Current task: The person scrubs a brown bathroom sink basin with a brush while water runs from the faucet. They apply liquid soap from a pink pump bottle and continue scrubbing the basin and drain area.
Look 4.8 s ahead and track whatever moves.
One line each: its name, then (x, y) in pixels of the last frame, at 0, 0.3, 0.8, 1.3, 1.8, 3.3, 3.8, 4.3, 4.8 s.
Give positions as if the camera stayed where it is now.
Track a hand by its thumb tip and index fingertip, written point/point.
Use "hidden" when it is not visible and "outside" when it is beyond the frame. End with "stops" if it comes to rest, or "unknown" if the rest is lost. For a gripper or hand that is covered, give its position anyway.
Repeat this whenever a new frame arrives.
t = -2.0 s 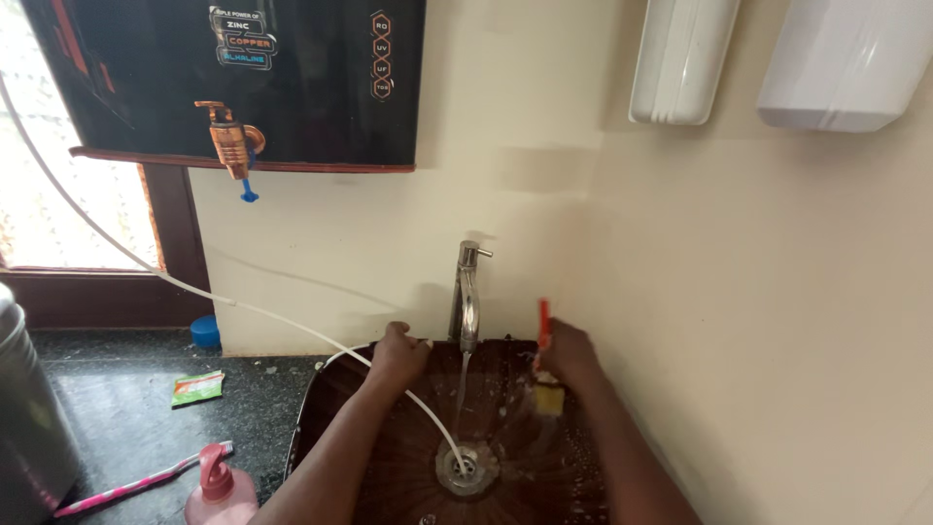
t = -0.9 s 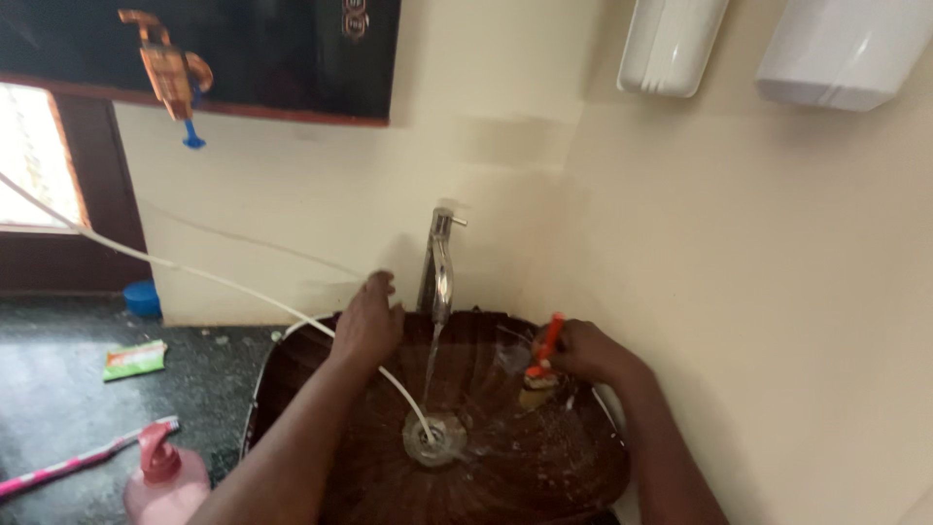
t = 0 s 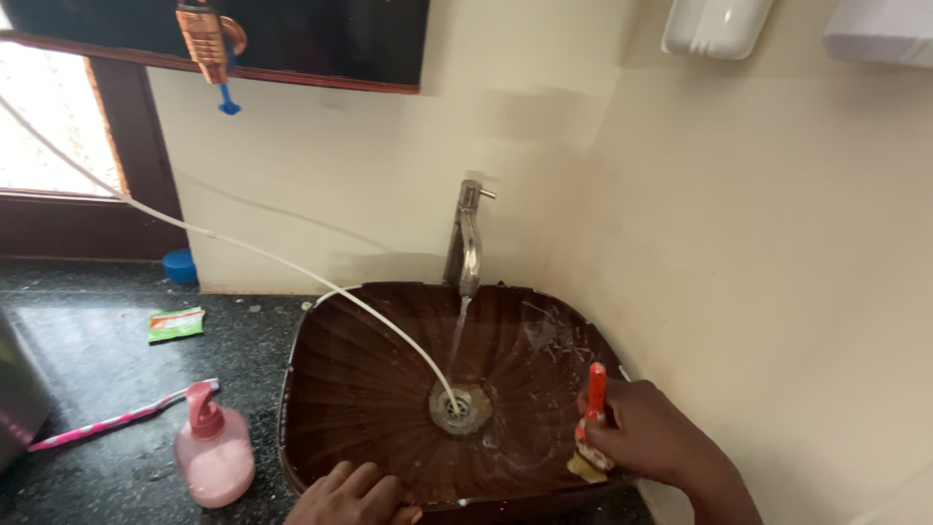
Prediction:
orange-handled paintbrush: (593, 427) (435, 437) (581, 419) (507, 437) (597, 471) hidden hidden outside outside
left hand: (415, 512)/(388, 502) (420, 515)/(391, 440) (422, 509)/(367, 413) (407, 480)/(367, 402) (433, 468)/(404, 470) (419, 456)/(392, 420) (421, 460)/(393, 420) (420, 456)/(394, 419) (364, 438)/(382, 408)
right hand: (584, 429)/(592, 429) (427, 443)/(431, 438) (554, 413)/(565, 421) (504, 432)/(504, 436) (600, 479)/(600, 461) unknown

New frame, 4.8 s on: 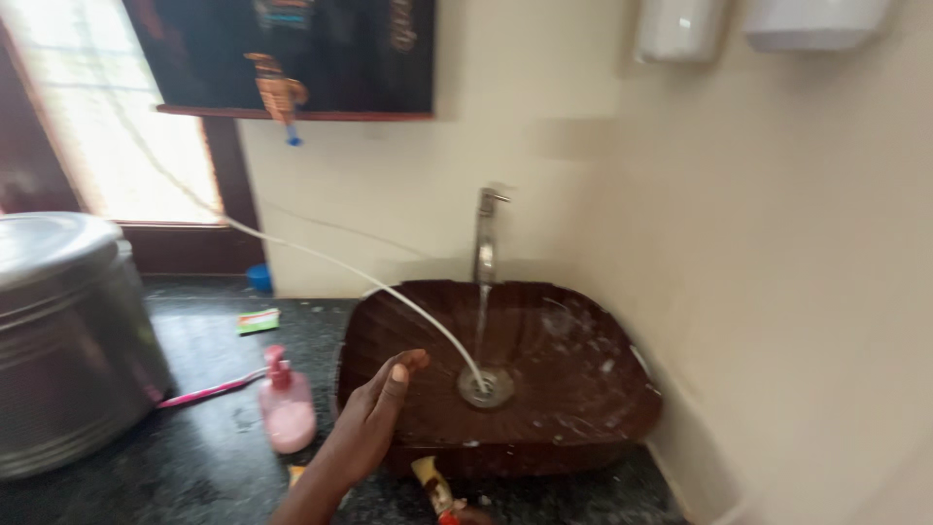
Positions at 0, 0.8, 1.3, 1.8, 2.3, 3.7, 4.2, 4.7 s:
orange-handled paintbrush: (442, 503) (422, 433) (417, 351) (398, 330) (504, 338) (575, 301) (554, 294) (520, 350)
left hand: (402, 373)/(418, 359) (360, 451)/(347, 409) (400, 437)/(341, 400) (401, 437)/(341, 401) (429, 423)/(405, 386) (456, 371)/(435, 373) (453, 376)/(432, 374) (452, 382)/(437, 377)
right hand: (575, 478)/(572, 460) (430, 435)/(425, 424) (416, 353)/(420, 346) (391, 336)/(392, 329) (505, 336)/(500, 328) (586, 275)/(614, 251) (573, 273)/(592, 268) (564, 339)/(566, 333)

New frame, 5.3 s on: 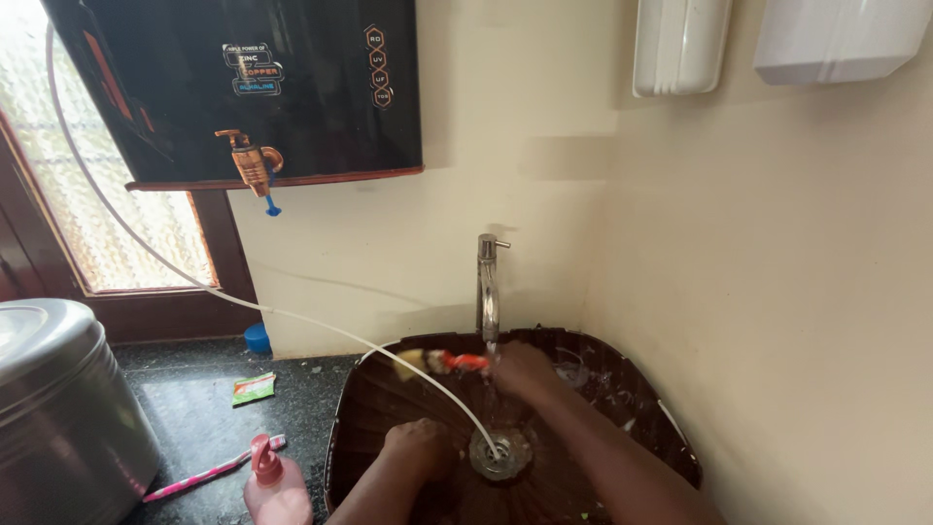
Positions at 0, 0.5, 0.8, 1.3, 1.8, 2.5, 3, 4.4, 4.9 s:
orange-handled paintbrush: (448, 362) (494, 369) (489, 353) (537, 352) (638, 415) (581, 430) (532, 393) (545, 395) (548, 395)
left hand: (461, 457)/(441, 447) (460, 456)/(446, 449) (461, 456)/(445, 447) (463, 454)/(442, 444) (459, 453)/(454, 445) (458, 458)/(452, 448) (458, 457)/(449, 446) (457, 374)/(450, 378) (490, 255)/(507, 227)
right hand: (494, 369)/(500, 366) (540, 376)/(540, 371) (533, 366)/(535, 363) (583, 356)/(574, 346) (666, 379)/(667, 384) (590, 402)/(594, 399) (519, 376)/(528, 372) (530, 385)/(537, 378) (533, 389)/(541, 383)

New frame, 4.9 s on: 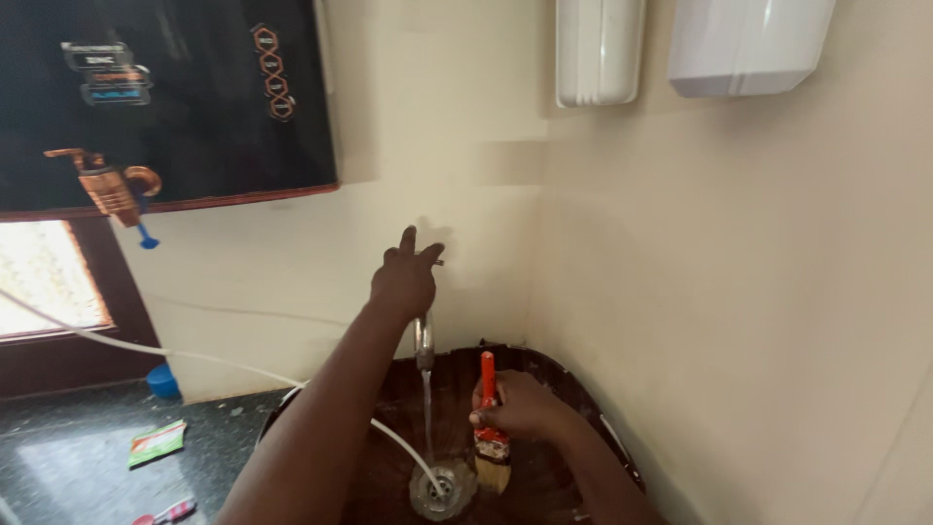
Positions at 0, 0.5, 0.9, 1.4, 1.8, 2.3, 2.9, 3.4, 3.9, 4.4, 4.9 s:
pink soap pump bottle: (146, 521) (146, 521) (146, 521) (146, 521) outside outside (138, 524) (268, 473) (301, 483) (302, 483) (304, 470)
chrome faucet lever handle: (433, 261) (428, 264) (415, 262) stops
left hand: (421, 278)/(439, 246) (420, 278)/(429, 280) (396, 301)/(424, 261) (129, 509)/(39, 429) outside/(131, 523) outside outside/(127, 480) (295, 513)/(257, 431) (319, 520)/(293, 443) (315, 518)/(286, 446) (327, 505)/(295, 435)
right hand: (473, 422)/(482, 413) (477, 422)/(486, 413) (478, 408)/(486, 403) (471, 406)/(478, 398) (472, 405)/(478, 401) stops

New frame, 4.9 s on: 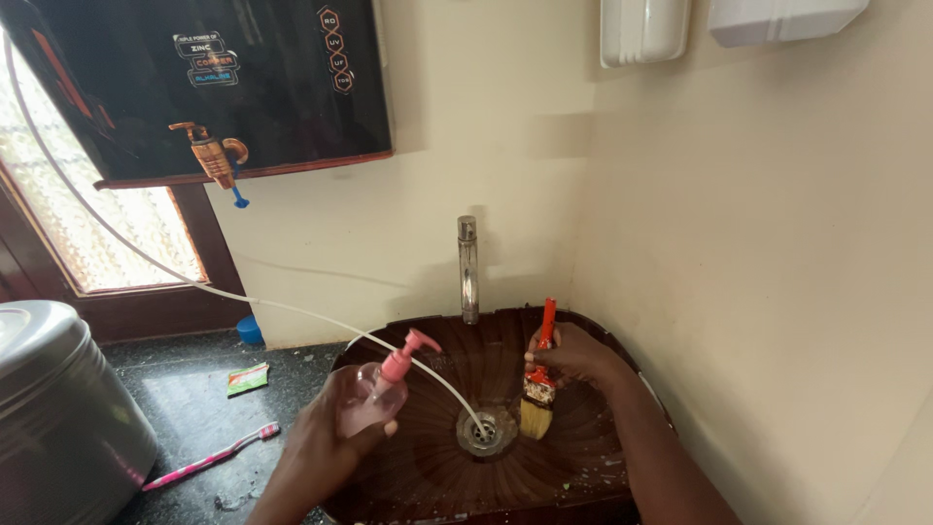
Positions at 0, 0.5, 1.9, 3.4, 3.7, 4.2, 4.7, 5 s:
orange-handled paintbrush: (541, 373) (542, 374) (542, 374) (544, 370) (544, 371) (542, 371) (542, 372) (561, 337)
pink soap pump bottle: (375, 395) (413, 445) (398, 446) (413, 398) (426, 407) (440, 414) stops
left hand: (394, 425)/(367, 367) (429, 465)/(380, 343) (419, 437)/(371, 350) (432, 364)/(421, 302) (440, 368)/(434, 311) (457, 413)/(444, 346) (444, 397)/(422, 347) (446, 428)/(431, 370)
right hand: (526, 355)/(533, 353) (529, 356)/(534, 353) (529, 355)/(536, 354) (530, 355)/(539, 357) (529, 356)/(537, 355) (527, 356)/(536, 351) (527, 355)/(534, 352) (545, 321)/(550, 322)

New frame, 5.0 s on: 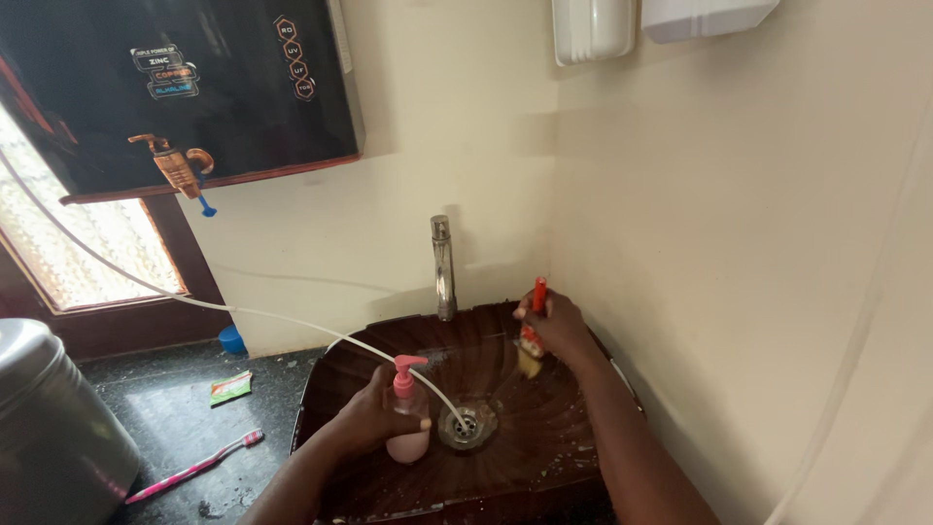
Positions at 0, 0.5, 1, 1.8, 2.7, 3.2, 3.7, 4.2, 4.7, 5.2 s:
orange-handled paintbrush: (534, 330) (492, 399) (508, 381) (508, 381) (507, 381) (508, 379) (509, 379) (470, 402) (431, 428) (520, 427)
pink soap pump bottle: (407, 416) (402, 402) (408, 405) (391, 440) (367, 442) (362, 429) (360, 429) (357, 425) (347, 425) (349, 431)
left hand: (421, 425)/(407, 368) (415, 412)/(386, 384) (430, 403)/(382, 326) (415, 426)/(383, 334) (388, 414)/(357, 350) (390, 402)/(363, 329) (391, 400)/(364, 337) (388, 392)/(359, 329) (369, 400)/(331, 342) (375, 403)/(333, 343)
right hand: (517, 315)/(523, 315) (482, 365)/(484, 366) (500, 352)/(506, 348) (499, 351)/(506, 348) (500, 351)/(505, 347) (499, 351)/(505, 347) (499, 351)/(506, 347) (475, 382)/(474, 375) (431, 420)/(444, 408) (498, 413)/(517, 413)

